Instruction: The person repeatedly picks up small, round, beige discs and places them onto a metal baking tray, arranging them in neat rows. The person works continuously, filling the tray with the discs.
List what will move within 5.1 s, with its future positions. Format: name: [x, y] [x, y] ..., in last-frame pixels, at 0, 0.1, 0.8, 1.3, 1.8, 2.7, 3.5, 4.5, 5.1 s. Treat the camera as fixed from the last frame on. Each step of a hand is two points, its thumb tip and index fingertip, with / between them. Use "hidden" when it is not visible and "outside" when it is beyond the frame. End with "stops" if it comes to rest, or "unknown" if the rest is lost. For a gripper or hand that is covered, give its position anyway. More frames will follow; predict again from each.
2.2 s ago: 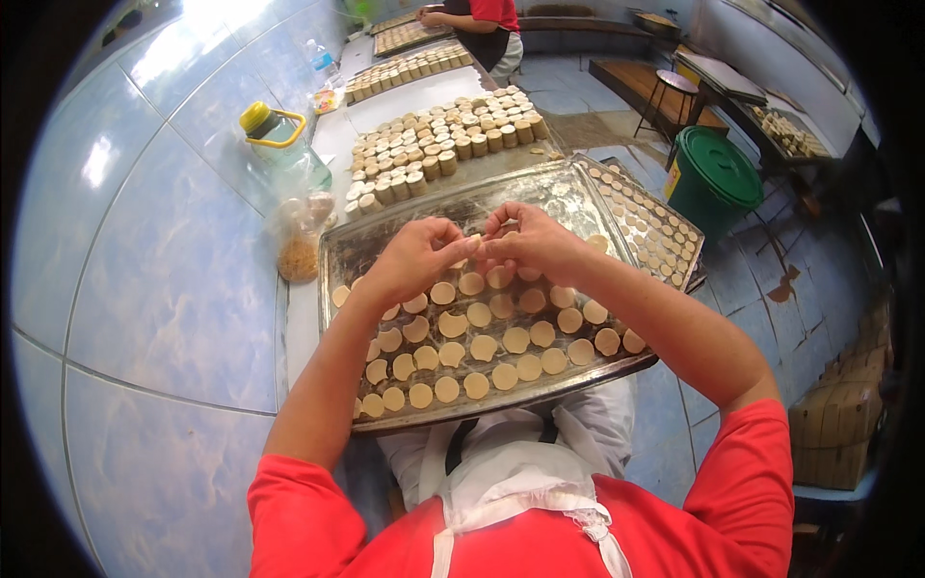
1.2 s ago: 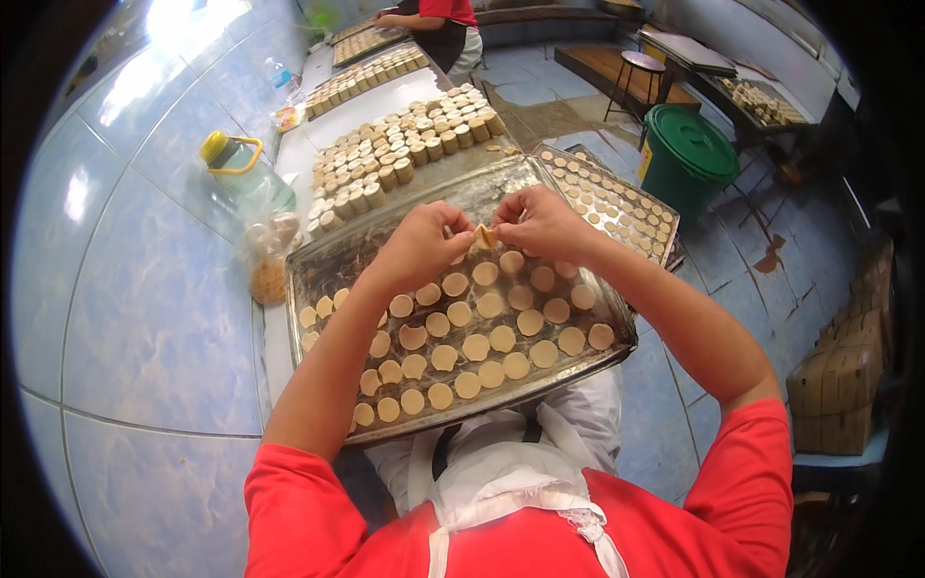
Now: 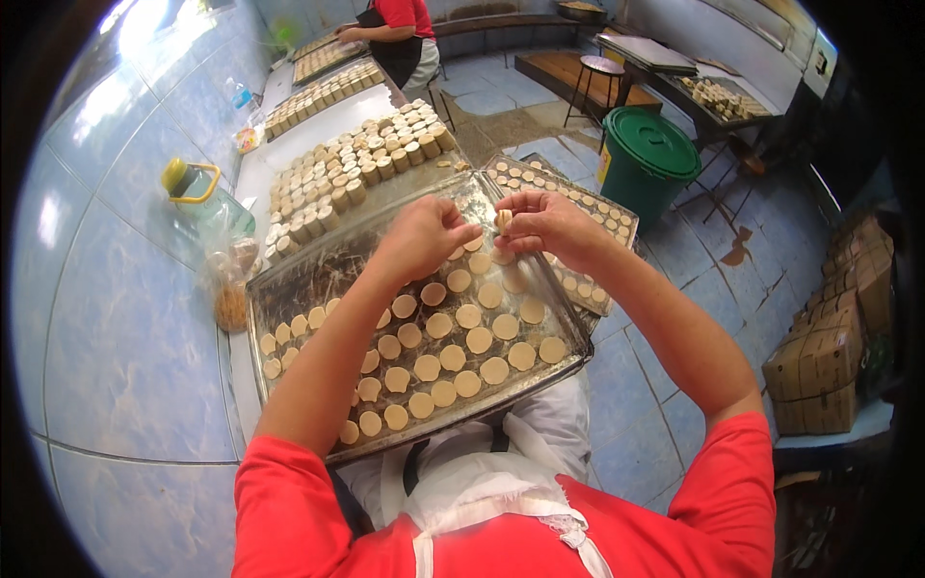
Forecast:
stack of beige discs: [503, 221] [502, 221] [505, 204] [475, 212] [442, 217] hidden hidden hidden hidden
stack of beige discs: hidden hidden hidden hidden hidden [343, 209] [351, 191] [411, 224] [378, 250]
left hand: [478, 227]/[459, 230] [491, 224]/[473, 229] [476, 203]/[467, 206] [454, 210]/[444, 216] [440, 224]/[425, 234] [263, 359]/[264, 366] [255, 349]/[260, 357] [386, 251]/[378, 255] [366, 248]/[361, 259]
right hand: [501, 219]/[499, 212] [502, 221]/[499, 212] [506, 200]/[508, 202] [478, 200]/[478, 208] [448, 214]/[448, 220] [342, 230]/[341, 195] [346, 195]/[342, 185] [406, 224]/[407, 215] [374, 247]/[380, 240]

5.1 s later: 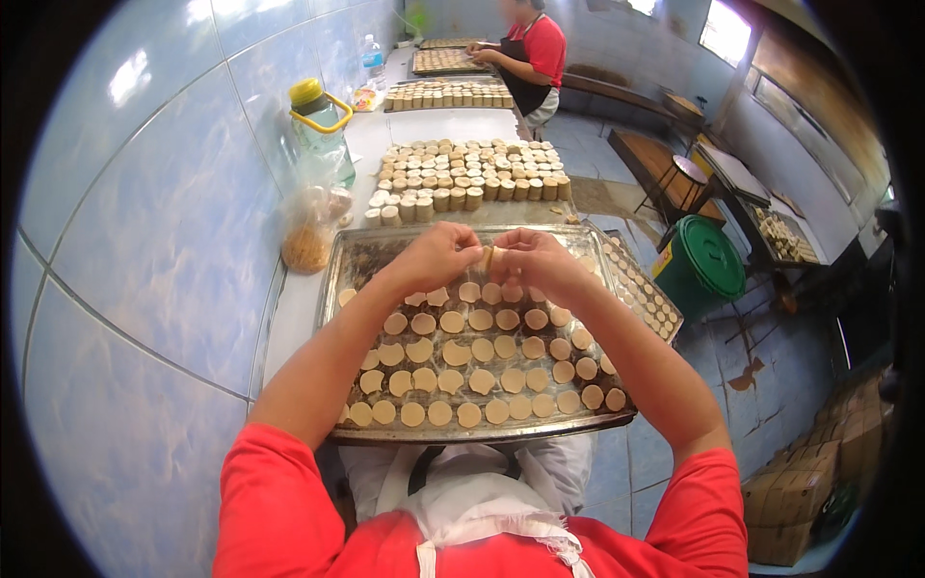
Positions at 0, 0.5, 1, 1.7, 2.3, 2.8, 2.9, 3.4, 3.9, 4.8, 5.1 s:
stack of beige discs: [493, 260] [478, 259] [439, 259] [406, 257] [391, 260] [392, 248] [382, 242] [400, 238] [436, 232] [462, 234] [476, 233]
left hand: [482, 254]/[469, 261] [443, 262]/[430, 268] [430, 257]/[421, 264] [395, 255]/[391, 264] [364, 259]/[359, 266] [358, 246]/[354, 254] [362, 244]/[359, 250] [388, 241]/[384, 245] [405, 231]/[399, 233] [454, 233]/[448, 241] [434, 226]/[428, 230]
right hand: [493, 256]/[495, 252] [473, 256]/[472, 248] [437, 256]/[436, 248] [401, 257]/[405, 250] [382, 250]/[389, 249] [379, 239]/[385, 246] [379, 239]/[385, 246] [396, 238]/[400, 244] [434, 229]/[428, 219] [461, 234]/[466, 235] [477, 226]/[482, 229]

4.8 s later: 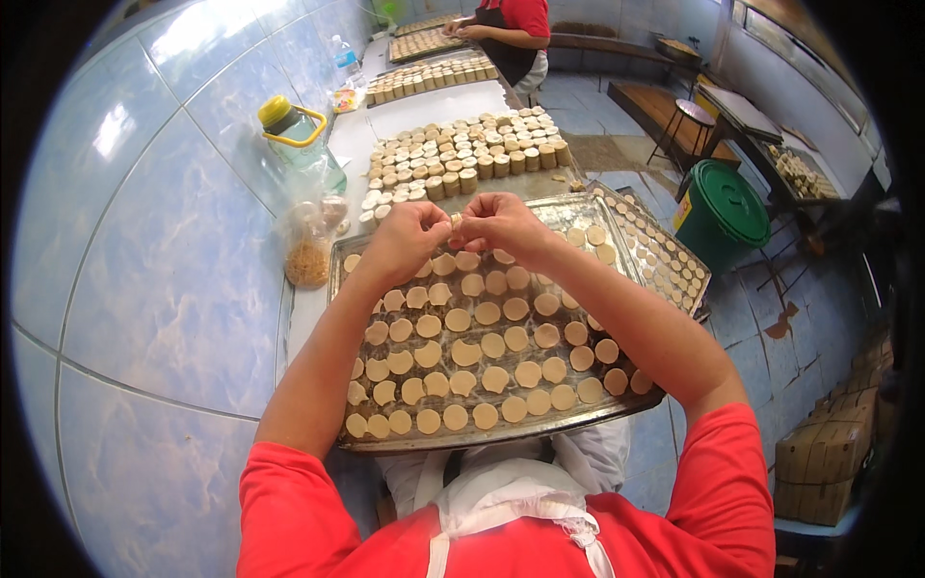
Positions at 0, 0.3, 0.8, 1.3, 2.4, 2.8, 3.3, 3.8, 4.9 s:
stack of beige discs: [457, 224] [472, 219] [473, 224] [492, 219] [505, 250] hidden hidden hidden hidden
stack of beige discs: hidden hidden hidden hidden hidden hidden [403, 210] [423, 186] [560, 185]
left hand: [448, 224]/[444, 233] [427, 220]/[423, 225] [466, 221]/[459, 229] [486, 219]/[478, 227] [311, 274]/[309, 286] [319, 296]/[322, 305] [329, 298]/[329, 305] [331, 295]/[331, 301] [535, 183]/[530, 193]
right hand: [455, 224]/[461, 223] [472, 212]/[478, 213] [473, 220]/[477, 223] [494, 218]/[497, 221] [511, 255]/[515, 240] [463, 177]/[459, 170] [402, 224]/[402, 186] [424, 198]/[420, 185] [551, 186]/[546, 180]

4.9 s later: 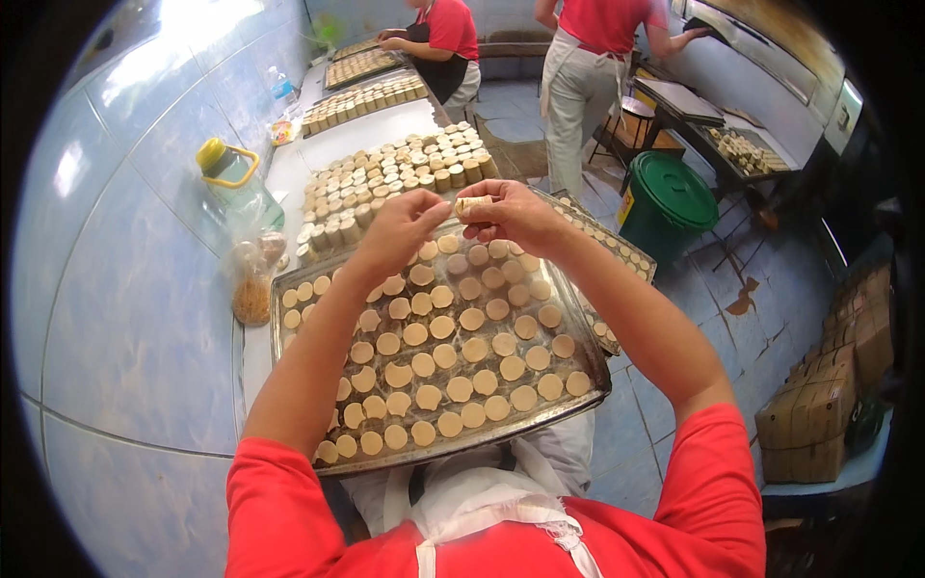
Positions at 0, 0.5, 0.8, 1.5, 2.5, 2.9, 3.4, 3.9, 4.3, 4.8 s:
shiny metal baking tray: [437, 340] [437, 340] [437, 340] [437, 338] [584, 352] [679, 285] [594, 293] [579, 300] stops
stack of beige discs: [471, 207] [492, 210] [521, 217] hidden [610, 512] [634, 400] [554, 374] [586, 399] [569, 444] [571, 434]
left hand: [444, 209]/[443, 219] [486, 208]/[479, 221] [461, 226]/[438, 228] [275, 400]/[283, 410] [246, 353]/[288, 360] [351, 423]/[359, 414] [357, 427]/[356, 414] [373, 413]/[380, 401] [546, 454]/[545, 442] [518, 407]/[511, 407]
right hand: [460, 209]/[457, 203] [491, 210]/[497, 214] [529, 217]/[527, 208] [616, 363]/[623, 365] [616, 499]/[601, 451] [647, 379]/[639, 350] [559, 350]/[558, 337] [574, 398]/[576, 384] [556, 457]/[565, 423] [564, 446]/[569, 416]

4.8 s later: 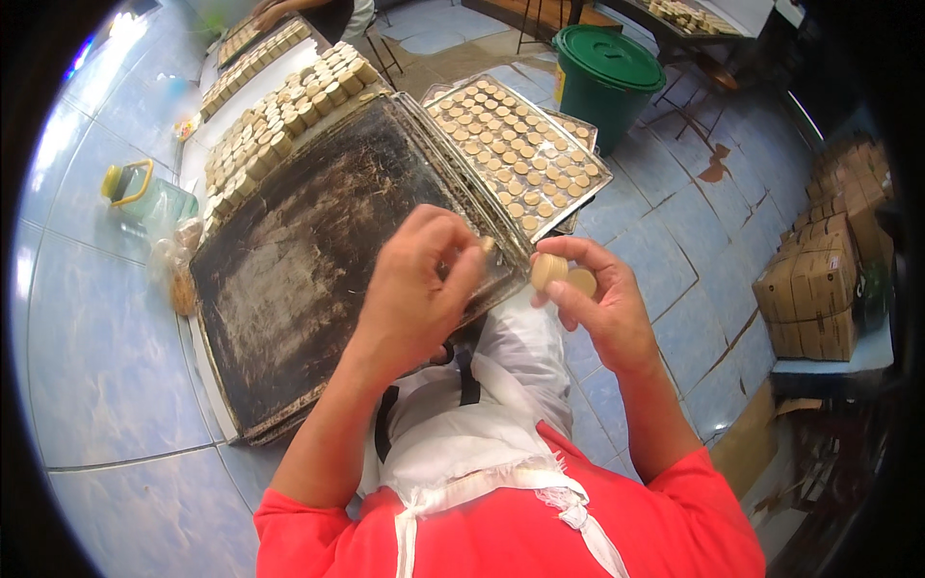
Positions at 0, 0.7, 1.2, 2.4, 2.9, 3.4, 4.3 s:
stack of beige discs: [549, 272] [496, 281] [462, 300] [388, 331] [359, 344] [334, 345] [291, 375]
left hand: [474, 251]/[467, 256] [454, 291]/[447, 287] [431, 302]/[428, 305] [375, 346]/[366, 343] [341, 353]/[329, 353] [305, 370]/[295, 371] [274, 394]/[265, 393]
right hand: [547, 287]/[540, 252] [498, 295]/[487, 261] [461, 308]/[463, 306] [391, 338]/[398, 336] [368, 347]/[372, 348] [337, 357]/[311, 335] [300, 382]/[294, 367]

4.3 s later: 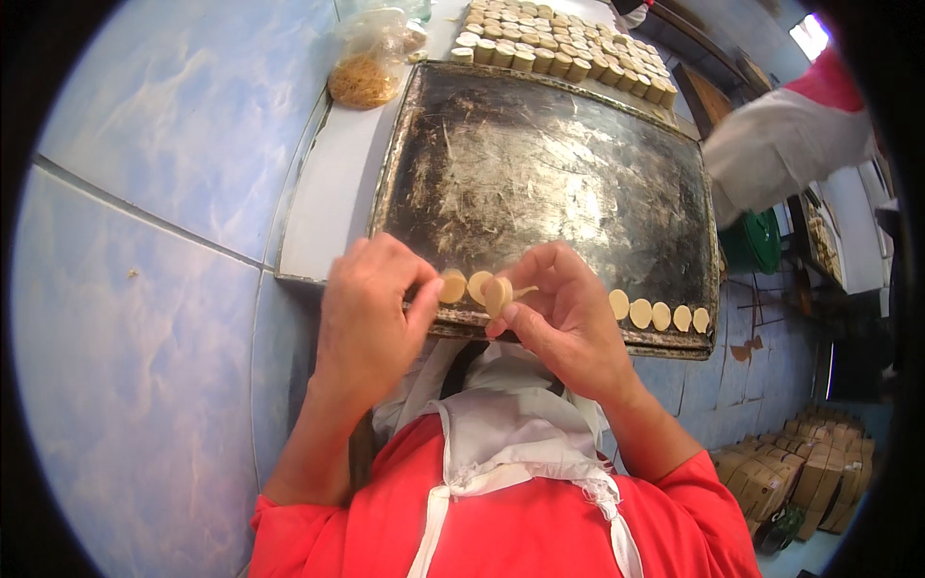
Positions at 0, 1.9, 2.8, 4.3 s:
stack of beige discs: [461, 56] [461, 56] [471, 50] [608, 246]
left hand: [443, 291]/[433, 283] [343, 206]/[333, 203] [349, 216]/[343, 208] [499, 234]/[484, 228]
right hand: [507, 311]/[508, 289] [615, 93]/[622, 68] [476, 65]/[466, 54] [575, 244]/[559, 219]

